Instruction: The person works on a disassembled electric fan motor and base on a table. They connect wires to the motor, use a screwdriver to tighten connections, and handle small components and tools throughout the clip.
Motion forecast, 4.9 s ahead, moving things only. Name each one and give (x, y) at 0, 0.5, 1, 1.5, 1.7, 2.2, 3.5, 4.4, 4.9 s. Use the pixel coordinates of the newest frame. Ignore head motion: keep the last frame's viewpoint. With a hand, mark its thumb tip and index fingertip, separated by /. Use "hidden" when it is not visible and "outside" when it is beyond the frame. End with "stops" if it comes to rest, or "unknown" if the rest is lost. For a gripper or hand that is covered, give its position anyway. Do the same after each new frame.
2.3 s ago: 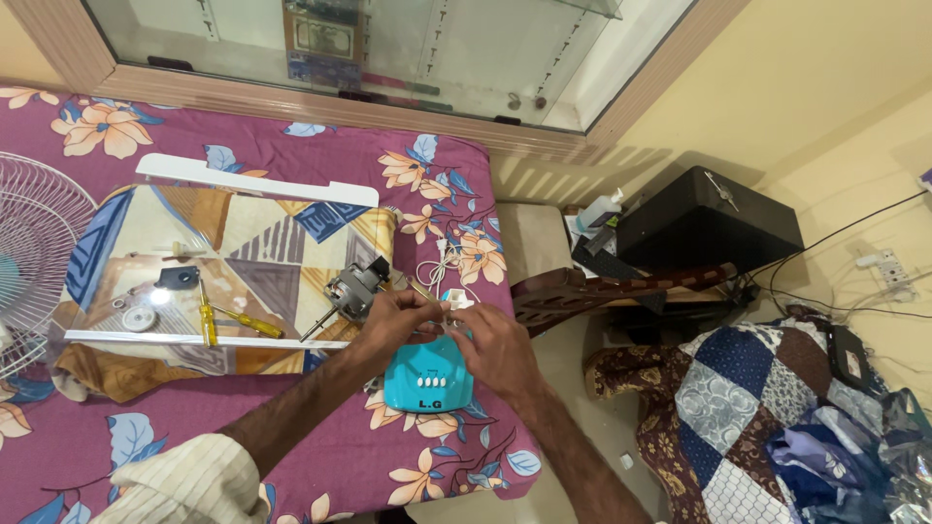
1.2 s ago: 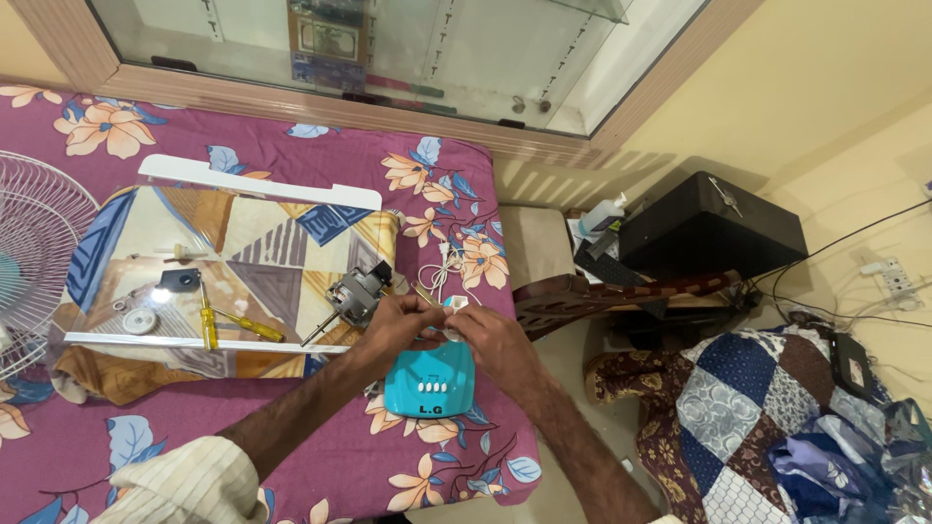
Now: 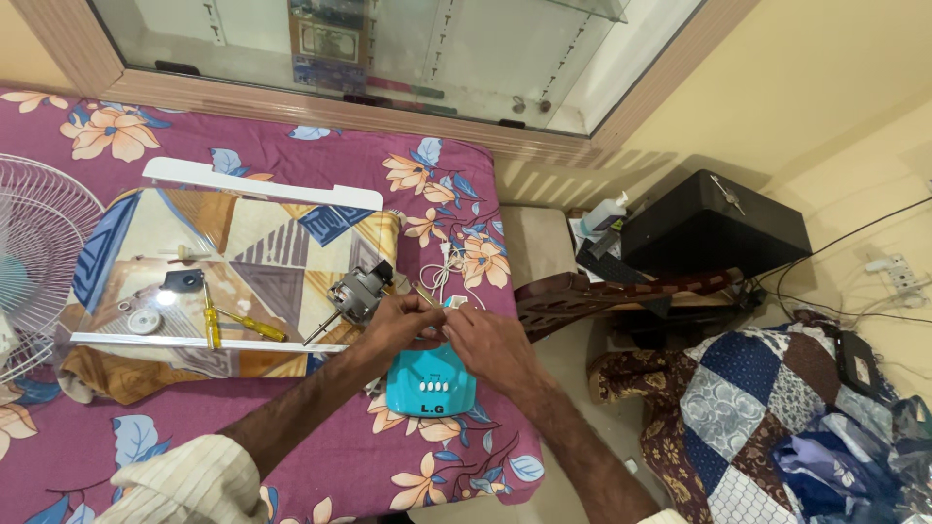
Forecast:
yellow-handled screwdriver: (253, 326) (253, 326) (253, 326) (253, 326) (253, 326) (253, 326) (278, 347) (389, 325) (485, 306)
left hand: (442, 313)/(440, 320) (441, 314)/(440, 321) (440, 311)/(437, 322) (439, 313)/(438, 326) (438, 314)/(439, 328) (420, 321)/(421, 341) (284, 346)/(286, 328) (337, 321)/(341, 294) (410, 295)/(401, 322)
right hand: (446, 331)/(452, 323) (448, 333)/(452, 320) (454, 345)/(459, 323) (462, 338)/(454, 322) (463, 337)/(457, 322) (461, 325)/(457, 319) (306, 372)/(305, 361) (356, 316)/(347, 293) (481, 306)/(484, 290)

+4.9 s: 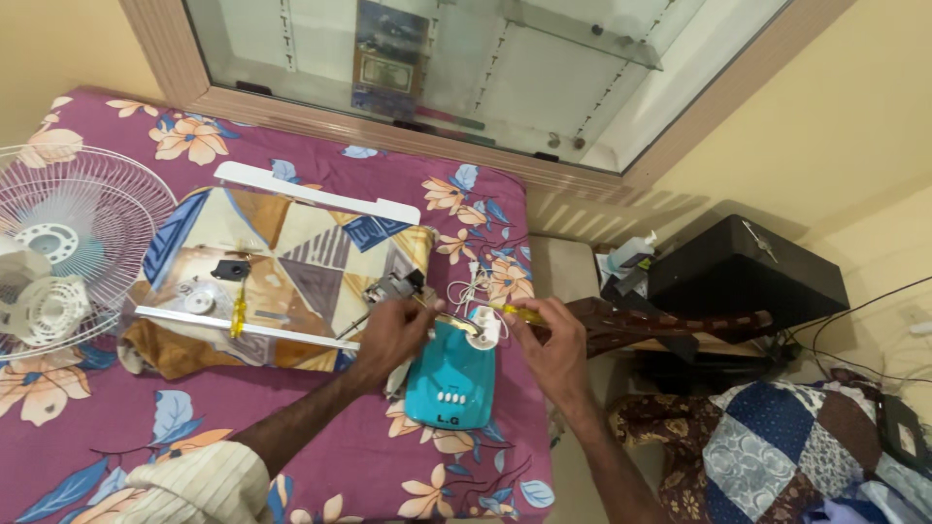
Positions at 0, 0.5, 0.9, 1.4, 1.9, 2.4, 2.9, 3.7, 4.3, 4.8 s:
yellow-handled screwdriver: (514, 311) (526, 335) (516, 331) (506, 328) (502, 329) (497, 329) stops
left hand: (440, 304)/(429, 331) (458, 317)/(451, 331) (460, 316)/(452, 327) (464, 320)/(456, 330) (465, 321)/(458, 328) (465, 320)/(458, 328) (468, 319)/(461, 327) stops
right hand: (508, 319)/(512, 304) (512, 343)/(511, 327) (505, 343)/(503, 323) (503, 342)/(503, 331) (500, 343)/(503, 330) (497, 344)/(500, 332) (488, 328)/(512, 325) (492, 335)/(510, 317) (503, 333)/(504, 310) (511, 335)/(502, 334)

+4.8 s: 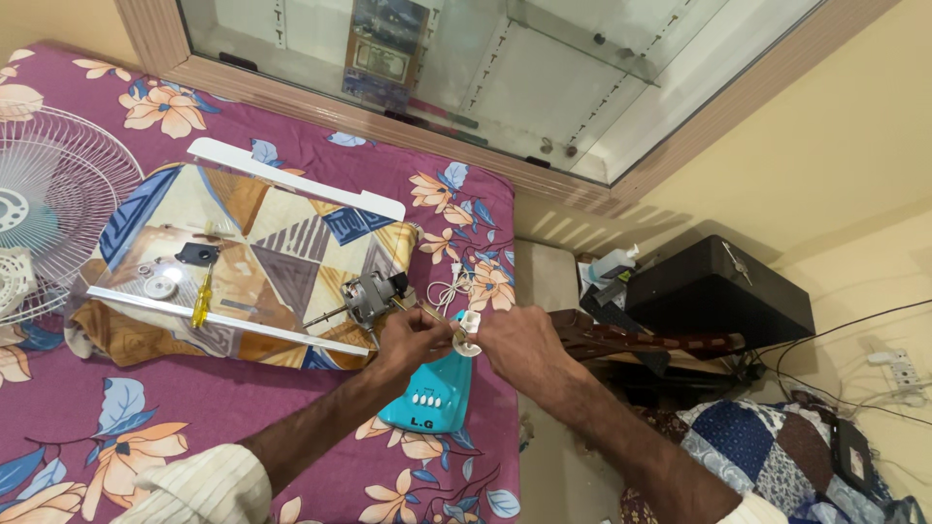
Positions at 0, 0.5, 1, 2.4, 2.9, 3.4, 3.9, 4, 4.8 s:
right hand: (490, 343)/(481, 342) (492, 341)/(485, 331) (489, 350)/(497, 335) (483, 359)/(492, 354) (479, 357)/(495, 355) (472, 336)/(471, 328) (480, 331)/(485, 327) stops

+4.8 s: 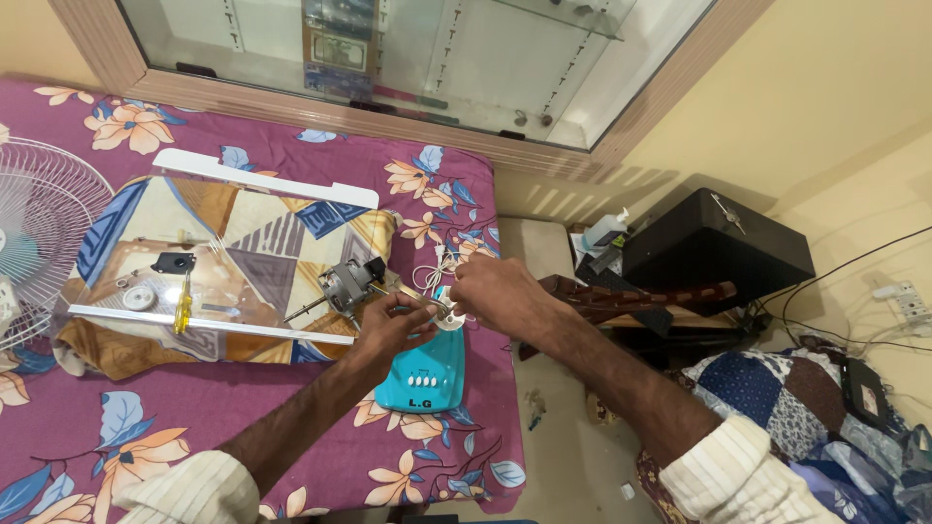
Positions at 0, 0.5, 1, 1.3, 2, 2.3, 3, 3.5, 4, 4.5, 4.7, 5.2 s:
right hand: (462, 309)/(463, 303) (464, 312)/(462, 307) (467, 312)/(464, 309) (465, 313)/(464, 310) (470, 312)/(462, 308) (471, 312)/(460, 311) (475, 318)/(466, 318) (469, 318)/(471, 313) (458, 318)/(472, 310) (467, 317)/(465, 311) (467, 319)/(464, 312) (458, 309)/(457, 286)

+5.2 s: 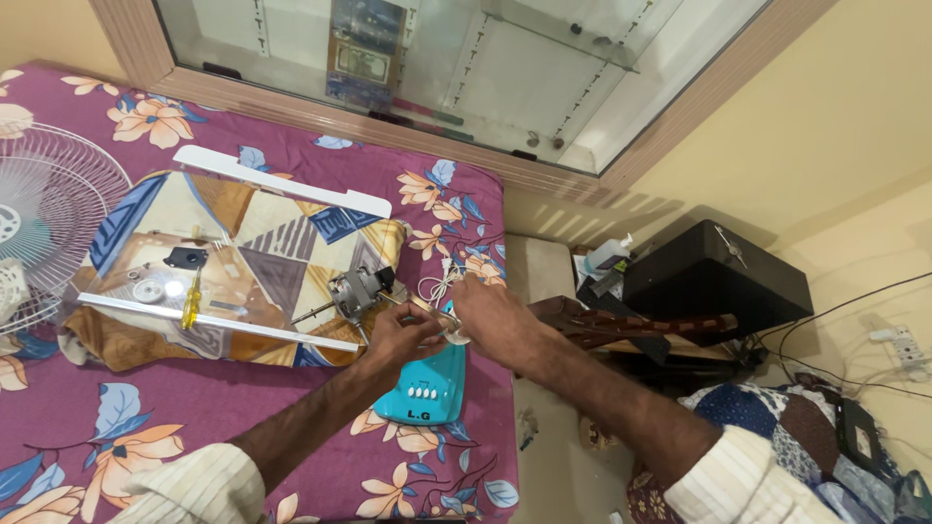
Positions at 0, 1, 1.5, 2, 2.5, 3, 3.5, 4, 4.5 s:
right hand: (465, 324)/(464, 301) (475, 327)/(467, 310) (480, 333)/(477, 329) (480, 335)/(477, 325) (469, 329)/(476, 323) (478, 328)/(477, 318) (476, 328)/(477, 320) (480, 322)/(471, 310) (471, 324)/(467, 317)

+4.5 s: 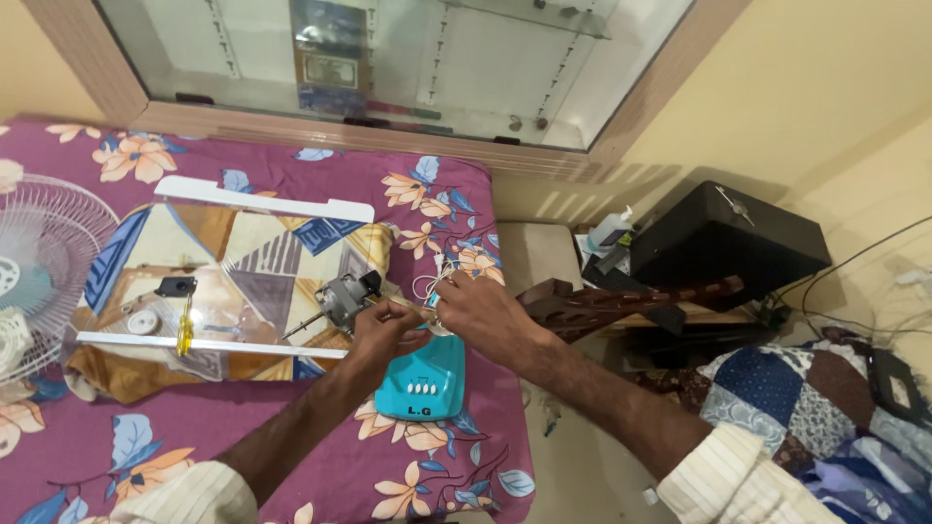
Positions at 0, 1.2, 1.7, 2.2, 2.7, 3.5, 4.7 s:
left hand: (418, 316)/(414, 316) (414, 314)/(405, 312) (419, 317)/(408, 317) (422, 317)/(409, 315) (423, 316)/(417, 316) (422, 317)/(418, 316) (397, 313)/(402, 315)
right hand: (459, 318)/(454, 311) (452, 324)/(436, 311) (453, 329)/(450, 318) (462, 328)/(457, 321) (453, 322)/(457, 303) (460, 331)/(463, 327) (455, 332)/(470, 326)

